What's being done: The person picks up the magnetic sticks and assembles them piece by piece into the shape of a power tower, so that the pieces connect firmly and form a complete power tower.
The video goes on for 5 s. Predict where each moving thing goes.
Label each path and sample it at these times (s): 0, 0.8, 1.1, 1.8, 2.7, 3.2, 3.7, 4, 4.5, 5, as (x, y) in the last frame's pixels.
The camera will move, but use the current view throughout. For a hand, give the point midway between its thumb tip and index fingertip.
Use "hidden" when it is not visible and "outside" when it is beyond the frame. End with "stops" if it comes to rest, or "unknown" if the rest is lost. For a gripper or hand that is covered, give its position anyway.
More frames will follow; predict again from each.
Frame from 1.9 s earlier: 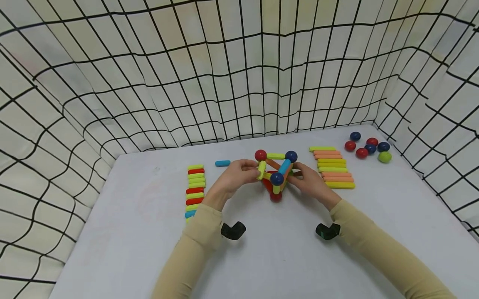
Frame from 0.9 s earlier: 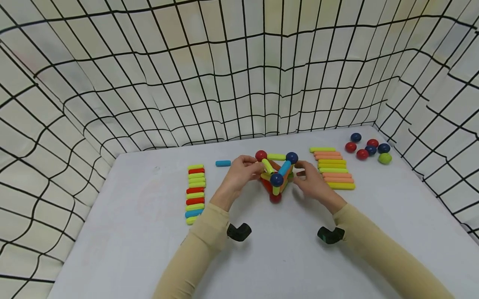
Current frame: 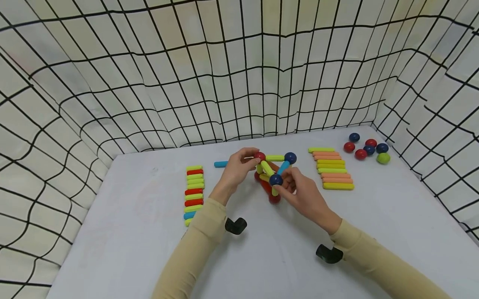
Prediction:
short lime magnetic stick: (267, 168) (266, 159) (263, 154) (262, 154) (262, 154) (262, 154) (262, 154) (262, 154) (262, 155) hidden
short lime magnetic stick: (188, 223) (188, 223) (188, 223) hidden (198, 224) (231, 173) (249, 151) (255, 153) (255, 157) (258, 165)
short blue magnetic stick: (221, 164) (221, 164) (221, 164) (221, 164) (221, 164) (221, 164) (221, 164) (221, 164) (221, 164) (231, 169)
left hand: (249, 155) (255, 183) (249, 173) (233, 184) (191, 224) (223, 174) (240, 152) (245, 151) (221, 151) (222, 167)
right hand: (271, 181) (281, 176) (290, 173) (283, 179) (277, 182) (273, 182) (270, 183) (271, 182) stops

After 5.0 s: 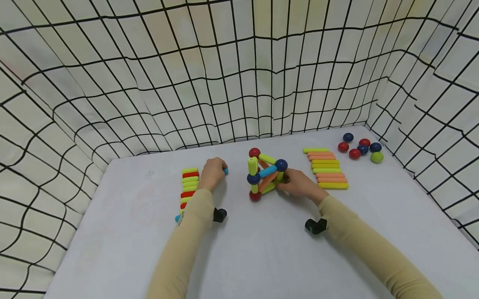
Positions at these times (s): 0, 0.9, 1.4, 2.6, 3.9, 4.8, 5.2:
short lime magnetic stick: hidden hidden hidden (248, 166) (269, 154) stops
short lime magnetic stick: (253, 167) (252, 166) (252, 166) (255, 169) (268, 135) stops
short blue magnetic stick: (225, 171) (244, 144) (254, 141) (242, 146) (276, 157) stops
short blue magnetic stick: (178, 219) (178, 219) (178, 219) (178, 219) hidden (183, 223) (205, 199)
left hand: (218, 169) (236, 142) (247, 140) (239, 152) (225, 166) (176, 222) (198, 199)
right hand: (268, 181) (269, 182) (268, 181) (245, 199) (264, 171) stops

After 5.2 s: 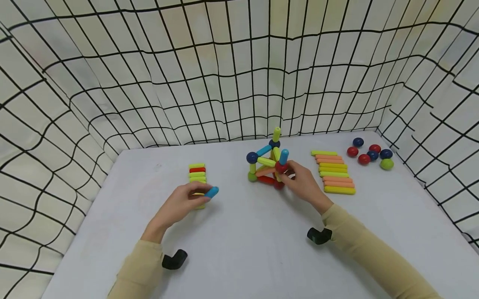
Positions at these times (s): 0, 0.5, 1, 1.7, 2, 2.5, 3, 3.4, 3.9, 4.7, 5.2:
magnetic stick-and-ball tower: (269, 164) (269, 164) (269, 164) (270, 170) (270, 169) (269, 171) stops
short lime magnetic stick: (277, 154) (277, 154) (277, 154) (271, 155) (271, 155) (268, 159) (266, 163) stops
short lime magnetic stick: (276, 135) (276, 135) (276, 135) (257, 144) (257, 144) (254, 150) (252, 156) stops
short blue magnetic stick: (284, 157) (284, 157) (284, 157) (288, 145) (289, 145) (286, 146) (282, 146) stops
short blue magnetic stick: (211, 194) (246, 147) (251, 147) (271, 166) (271, 166) (276, 170) (280, 173) stops
green magnetic ball: (387, 164) (387, 164) (387, 164) (387, 164) (387, 164) (387, 164) (348, 151) (309, 138) (282, 135) stops
left hand: (204, 194) (237, 149) (244, 148) (249, 161) (241, 144) (249, 152) (245, 159) (244, 160) stops
right hand: (269, 172) (266, 173) (267, 173) (286, 158) (337, 143) (380, 157) unknown

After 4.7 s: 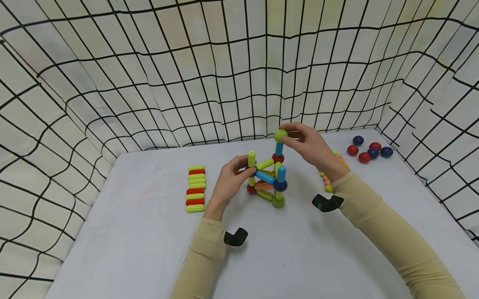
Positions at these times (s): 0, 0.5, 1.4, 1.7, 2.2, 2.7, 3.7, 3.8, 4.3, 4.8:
short lime magnetic stick: (265, 164) (265, 164) (259, 165) (259, 167) (263, 173) (266, 179) stops
short lime magnetic stick: (251, 159) (251, 159) (268, 168) (268, 168) (275, 173) (281, 176) stops
short blue magnetic stick: (279, 149) (279, 149) (252, 148) (252, 147) (251, 155) (250, 164) stops
short blue magnetic stick: (281, 174) (281, 174) (284, 146) (284, 146) (282, 148) (279, 149) stops
green magnetic ball: (281, 136) (281, 136) (251, 134) (251, 135) (250, 142) (249, 151) stops
red magnetic ball: (364, 158) (364, 158) (364, 158) (364, 157) (364, 157) (363, 155) (280, 138) stops
left hand: (245, 163) (244, 165) (251, 172) (237, 154) (245, 161) (243, 168) (243, 166) (244, 167) (245, 171) (244, 171)
right hand: (271, 134) (281, 164) (285, 153) (331, 144) (354, 156) (349, 151) (271, 137) (271, 137) (299, 136) (365, 143)

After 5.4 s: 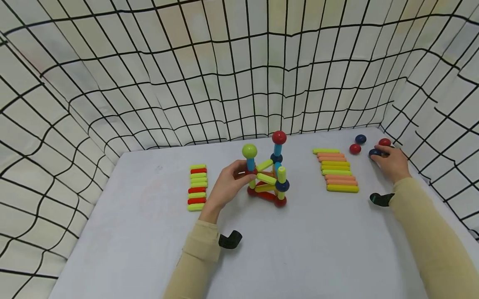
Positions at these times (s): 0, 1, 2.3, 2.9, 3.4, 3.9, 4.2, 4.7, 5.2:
dark blue magnetic ball: (375, 154) (289, 162) (285, 161) (280, 160) stops
long yellow magnetic stick: (343, 189) (343, 189) (343, 189) (343, 189) (342, 188) (324, 188) (300, 169) (283, 160) (282, 154)
left hand: (245, 170) (246, 173) (247, 171) (242, 164) stops
right hand: (363, 150) (281, 162) (275, 181) (318, 177) (337, 191) (315, 190) (293, 170) (278, 162) (275, 161)

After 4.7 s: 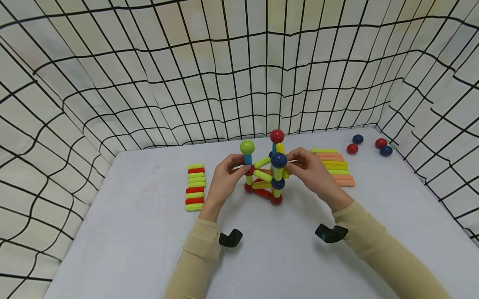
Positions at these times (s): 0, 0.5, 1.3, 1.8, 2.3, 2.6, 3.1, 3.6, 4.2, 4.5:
short lime magnetic stick: (263, 175) (263, 175) (263, 175) (282, 169) (280, 169) (278, 168) stops
short lime magnetic stick: (278, 174) (278, 174) (279, 174) (289, 152) (285, 145) (285, 145) (272, 148) stops
short blue magnetic stick: (248, 159) (248, 159) (248, 161) (256, 151) (255, 155) (255, 155) (250, 168) stops
short blue magnetic stick: (275, 148) (275, 148) (273, 146) (272, 174) (282, 171) stops
green magnetic ball: (247, 147) (247, 147) (247, 147) (273, 162) (283, 158) stops
red magnetic ball: (277, 136) (277, 136) (275, 134) (256, 138) (255, 142) (255, 142) (249, 155) stops
dark blue magnetic ball: (279, 160) (279, 160) (279, 160) (290, 140) (286, 133) (286, 133) (272, 136) stops
long yellow magnetic stick: (283, 159) (281, 153) (277, 148) (272, 148) (271, 148) (271, 148) (263, 156) stops
long orange magnetic stick: (344, 183) (344, 183) (344, 183) (344, 183) (344, 183) (344, 183) (339, 185) (319, 173) (281, 150) (279, 151)
right hand: (276, 162) (274, 161) (274, 174) (281, 163) (303, 161) (328, 166) (331, 182) (310, 175) (277, 158) (274, 159)

